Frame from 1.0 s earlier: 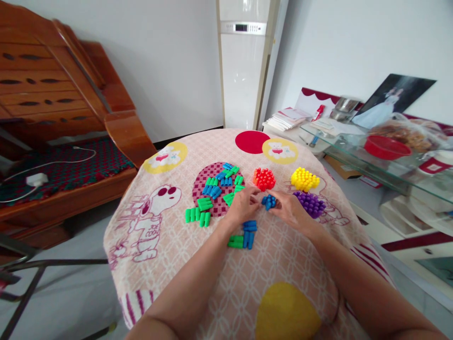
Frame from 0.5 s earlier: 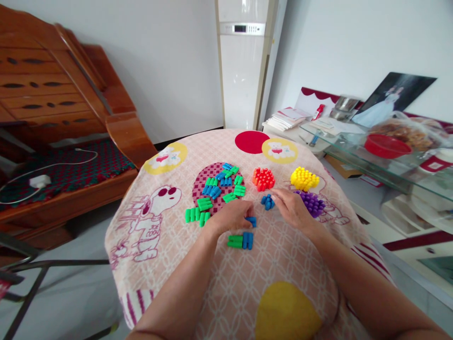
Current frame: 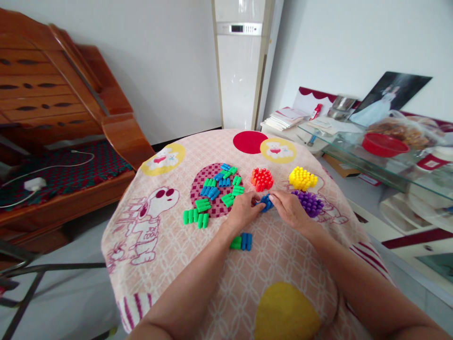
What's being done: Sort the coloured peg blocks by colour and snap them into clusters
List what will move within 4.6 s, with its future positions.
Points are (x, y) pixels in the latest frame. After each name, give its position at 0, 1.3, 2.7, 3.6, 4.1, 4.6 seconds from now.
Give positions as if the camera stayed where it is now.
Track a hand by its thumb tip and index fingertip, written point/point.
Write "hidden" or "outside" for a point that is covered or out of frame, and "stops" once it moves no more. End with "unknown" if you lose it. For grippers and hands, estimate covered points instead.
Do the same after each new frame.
blue peg block: (213, 194) (231, 185) hidden hidden hidden hidden
blue peg block: (224, 182) (224, 182) (224, 182) (224, 187) (257, 196) hidden
left hand: (262, 204)/(261, 202) (234, 189)/(236, 183) (251, 191)/(259, 185) (224, 189)/(226, 181) (256, 203)/(263, 191) (246, 196)/(256, 183)

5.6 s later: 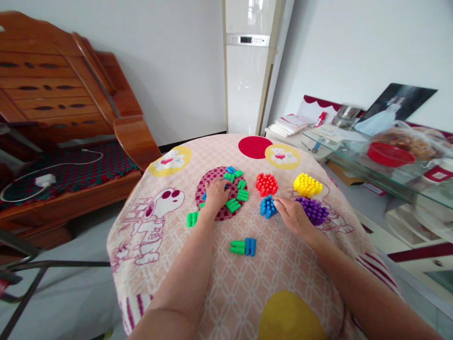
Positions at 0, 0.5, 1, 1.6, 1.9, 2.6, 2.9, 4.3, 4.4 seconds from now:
blue peg block: (227, 187) (230, 186) (234, 185) (262, 204) hidden hidden hidden hidden hidden
blue peg block: (210, 195) (210, 195) (210, 195) (210, 195) (210, 195) (208, 191) (208, 191) (257, 198) (257, 197)
green peg block: (229, 177) (229, 182) (227, 193) stops
left hand: (228, 189)/(231, 185) (221, 181)/(226, 179) (228, 185)/(235, 181) (256, 204)/(262, 201) (247, 198)/(253, 194) (209, 195)/(209, 187) (211, 183)/(211, 192) (249, 202)/(259, 197) (248, 201)/(258, 197)

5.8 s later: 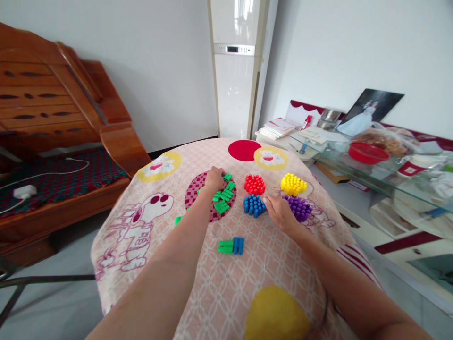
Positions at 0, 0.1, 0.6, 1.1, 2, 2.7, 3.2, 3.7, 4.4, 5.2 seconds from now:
blue peg block: (223, 174) (222, 175) (241, 198) (251, 215) hidden hidden hidden hidden hidden hidden
blue peg block: (238, 246) (238, 246) (238, 246) (238, 246) (238, 246) (241, 230) (250, 210) (252, 213) hidden hidden
green peg block: (222, 207) (222, 207) (222, 207) (222, 207) (222, 207) (222, 207) (222, 207) (222, 207) (222, 207) (243, 215)
left hand: (220, 179)/(224, 175) (218, 179)/(223, 177) (235, 198)/(240, 192) (246, 215)/(259, 214) (239, 239)/(240, 229) (239, 236)/(243, 228) (247, 212)/(247, 206) (236, 208)/(238, 208) (204, 192)/(209, 185) (247, 221)/(246, 209)
right hand: (264, 199)/(265, 208) (264, 199)/(264, 208) (263, 200)/(263, 208) (262, 199)/(260, 207) (268, 215)/(265, 216) (266, 213)/(264, 214) (256, 215)/(257, 219) (252, 215)/(256, 218) (266, 200)/(264, 203) (281, 227)/(281, 234)

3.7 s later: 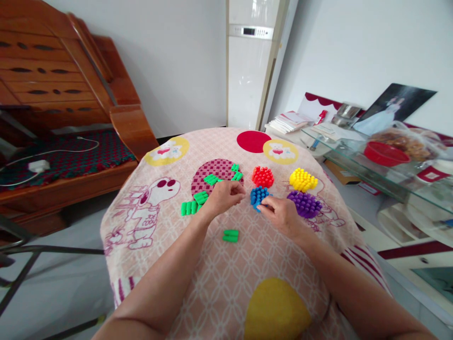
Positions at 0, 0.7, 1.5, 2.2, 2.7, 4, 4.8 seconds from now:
green peg block: (228, 195) (228, 195) (251, 206) (276, 224) stops
green peg block: (222, 184) (222, 184) (222, 184) (222, 184) hidden hidden (234, 193)
left hand: (243, 198)/(245, 198) (211, 179)/(216, 173) (254, 212)/(253, 201) (245, 195)/(248, 186) (238, 197)/(238, 190) (241, 197)/(242, 189) (235, 199)/(238, 190)
right hand: (259, 206)/(262, 210) (276, 192)/(273, 195) (289, 221)/(287, 228) (278, 223)/(277, 227) (275, 224)/(276, 229) (289, 217)/(284, 225) (288, 217)/(281, 223)

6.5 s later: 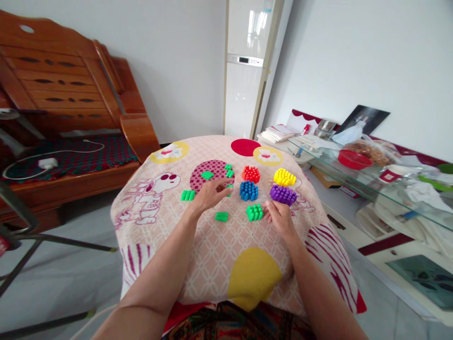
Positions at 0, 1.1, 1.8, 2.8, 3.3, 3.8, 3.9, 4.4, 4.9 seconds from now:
green peg block: (188, 195) hidden (231, 194) (249, 205) hidden hidden hidden hidden hidden
green peg block: (207, 176) (207, 176) (207, 176) (207, 176) (209, 185) (211, 194) (212, 196) (253, 222) (252, 222)
left hand: (231, 190)/(232, 186) (199, 188)/(193, 181) (229, 195)/(235, 191) (243, 204)/(255, 202) (218, 176)/(220, 174) unknown

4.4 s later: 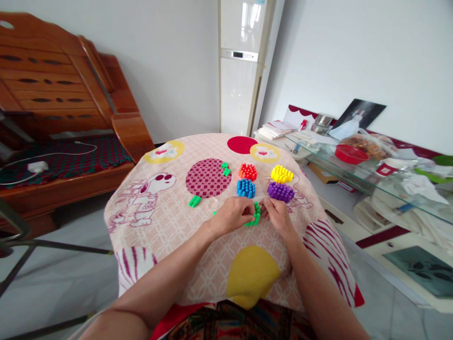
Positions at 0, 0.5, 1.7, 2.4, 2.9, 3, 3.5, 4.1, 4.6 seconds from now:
green peg block: (226, 172) (226, 172) (215, 205) hidden hidden hidden (213, 203) stops
green peg block: (225, 165) (225, 165) (216, 195) (235, 204) (239, 206) (239, 207) (239, 209) hidden hidden
green peg block: (195, 201) (195, 201) (195, 201) (195, 201) (195, 201) (195, 201) (196, 199) (236, 215) (239, 212)
left hand: (251, 216)/(250, 217) (250, 206)/(246, 207) (214, 195)/(219, 192) (235, 210)/(235, 204) (239, 215)/(241, 205) (240, 215)/(241, 202) (197, 205)/(196, 197) (235, 220)/(238, 216) (240, 217)/(239, 210)

